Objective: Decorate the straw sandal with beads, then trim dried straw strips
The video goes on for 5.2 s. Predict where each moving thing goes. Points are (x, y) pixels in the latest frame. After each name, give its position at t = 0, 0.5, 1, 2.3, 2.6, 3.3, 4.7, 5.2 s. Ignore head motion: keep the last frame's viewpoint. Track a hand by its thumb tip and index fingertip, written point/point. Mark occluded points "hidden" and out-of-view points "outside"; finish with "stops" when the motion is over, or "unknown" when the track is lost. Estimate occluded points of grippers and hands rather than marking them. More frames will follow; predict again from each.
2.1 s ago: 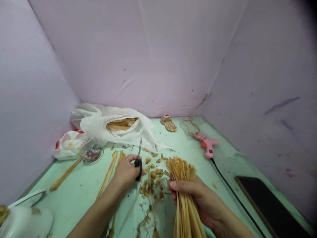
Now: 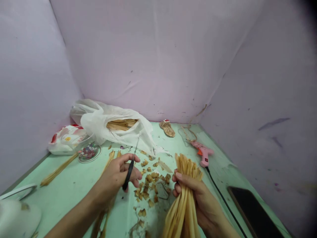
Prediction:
black-handled scissors: (132, 163) (148, 184) (144, 180) (136, 167) (150, 178) (147, 185) (111, 150) (111, 151)
large bundle of straw strips: (186, 196) (186, 193) (186, 195) (172, 206) (172, 207) (197, 192) (191, 198) (187, 195)
long straw strip: (108, 163) (108, 163) (108, 163) (147, 198) (160, 204) (179, 175) (176, 174) hidden
wide straw husk strip: (103, 215) (103, 215) (103, 215) (103, 215) (103, 215) (103, 215) (109, 195) (104, 189)
left hand: (141, 173)/(138, 162) (149, 209)/(159, 186) (146, 194)/(154, 179) (148, 179)/(139, 165) (161, 193)/(153, 181) (151, 206)/(159, 182) (117, 160)/(115, 155) (112, 162)/(115, 154)
right hand: (176, 173)/(175, 178) (176, 179)/(174, 178) (175, 179)/(173, 179) (163, 190)/(157, 184) (159, 195)/(154, 187) (185, 177)/(177, 182) (184, 191)/(176, 183) (177, 187)/(175, 183)

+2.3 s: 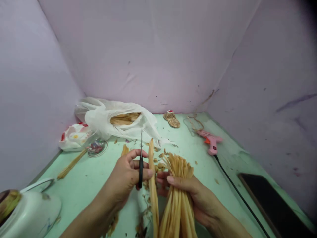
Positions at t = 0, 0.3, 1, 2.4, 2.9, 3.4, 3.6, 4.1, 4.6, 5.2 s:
black-handled scissors: (141, 160) (156, 169) (154, 176) (116, 145) (116, 146) (133, 152) (147, 162) (150, 167) (151, 167) (140, 158)
large bundle of straw strips: (179, 195) (179, 196) (205, 181) (199, 188) (195, 185) (184, 197) (182, 194) (180, 189) (182, 191) (183, 193)
long straw strip: (153, 188) (168, 193) (186, 165) (183, 164) hidden hidden hidden hidden hidden hidden
wide straw husk strip: (124, 151) (124, 151) (124, 151) (117, 187) (112, 181) (134, 194) (156, 189) (163, 182) (164, 186) (155, 189)
left hand: (154, 170)/(144, 157) (168, 183)/(160, 172) (158, 195)/(166, 172) (123, 154)/(121, 149) (118, 156)/(121, 149) (138, 167)/(138, 154) (160, 177)/(152, 162) (167, 177)/(154, 164) (165, 182)/(155, 165) (149, 170)/(144, 155)
right hand: (169, 180)/(163, 175) (166, 185)/(160, 178) (192, 167)/(184, 172) (191, 181)/(183, 173) (184, 177)/(182, 173) (168, 182)/(168, 176) (169, 179)/(166, 172) (170, 181)/(159, 168) (166, 183)/(161, 168) (168, 181)/(164, 168)

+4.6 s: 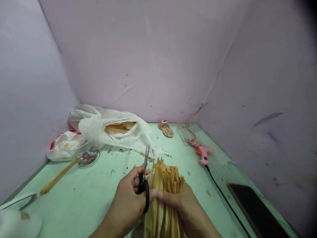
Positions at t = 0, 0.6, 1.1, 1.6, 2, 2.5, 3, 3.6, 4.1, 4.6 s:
black-handled scissors: (144, 177) (134, 168) (145, 180) (137, 171) (135, 170) (138, 171) (128, 164) (132, 165) (134, 168) (137, 174)
large bundle of straw strips: (173, 202) (174, 204) (169, 207) (170, 208) (170, 210) (169, 210) (171, 210) (172, 211) (174, 209) (168, 211)
wide straw husk strip: (156, 197) (147, 201) (153, 205) (150, 203) (146, 208) (154, 210) (156, 213) (157, 213) (145, 209) (154, 194)
narrow straw strip: hidden hidden hidden hidden hidden hidden (140, 212) outside stops
left hand: (157, 193)/(148, 175) (142, 181)/(138, 165) (159, 195)/(150, 176) (148, 184)/(142, 170) (144, 182)/(139, 168) (148, 182)/(142, 169) (140, 173)/(132, 160) (141, 174)/(135, 165) (145, 183)/(143, 166) (151, 182)/(142, 169)
right hand: (158, 195)/(154, 178) (160, 192)/(156, 179) (157, 197)/(151, 180) (156, 198)/(153, 188) (157, 194)/(157, 187) (158, 196)/(154, 183) (161, 198)/(156, 181) (161, 201)/(155, 182) (160, 195)/(159, 189) (156, 200)/(147, 186)

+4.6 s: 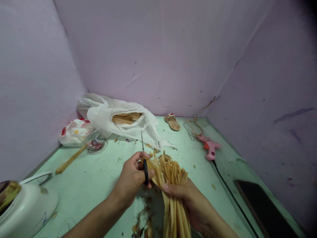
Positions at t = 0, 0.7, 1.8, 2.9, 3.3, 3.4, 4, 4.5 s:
black-handled scissors: (145, 162) (147, 170) (146, 169) (146, 161) (145, 164) (148, 170) (148, 169) (120, 150)
large bundle of straw strips: (176, 198) (190, 192) (193, 195) (174, 199) (192, 186) (193, 186) (191, 190) (203, 185)
wide straw husk strip: (161, 182) (170, 170) (169, 176) (167, 177) hidden hidden hidden hidden
narrow straw strip: (105, 216) (105, 216) (105, 216) (157, 186) (175, 160) (175, 160) (171, 167) hidden
left hand: (158, 171)/(149, 159) (147, 188)/(154, 182) (146, 183)/(154, 170) (156, 174)/(150, 158) (149, 177)/(153, 162) (149, 185)/(156, 170) (149, 188)/(158, 173) (118, 155)/(120, 149)
right hand: (164, 187)/(154, 174) (176, 178)/(173, 169) (177, 183)/(172, 170) (164, 188)/(155, 184) (181, 171)/(183, 175) (181, 170)/(184, 172) (178, 177)/(173, 168) (194, 170)/(190, 168)

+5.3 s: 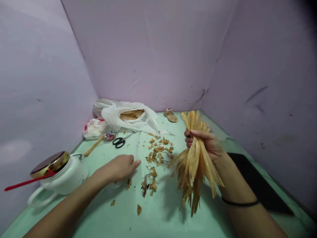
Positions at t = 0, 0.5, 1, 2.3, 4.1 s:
large bundle of straw strips: (196, 154) (198, 153) (204, 145) (198, 145) (188, 150)
pile of straw trimmings: (158, 157) (161, 148) hidden (142, 171) hidden
left hand: (139, 157)/(132, 166) (164, 171)/(164, 153) unknown
right hand: (192, 133)/(190, 132) (191, 132)/(191, 133) (197, 128)/(195, 129) (193, 130)/(191, 131) (182, 134)/(181, 136)

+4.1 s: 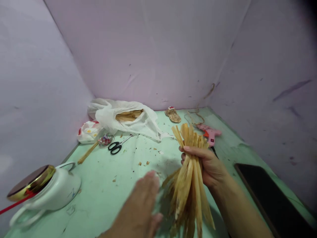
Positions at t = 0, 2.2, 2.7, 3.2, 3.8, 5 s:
large bundle of straw strips: (191, 171) (141, 165) (135, 163) (129, 162) (128, 157) (134, 158)
left hand: (144, 213)/(149, 185) (143, 142)/(152, 149) unknown
right hand: (184, 148)/(183, 150) (136, 142)/(136, 147) unknown

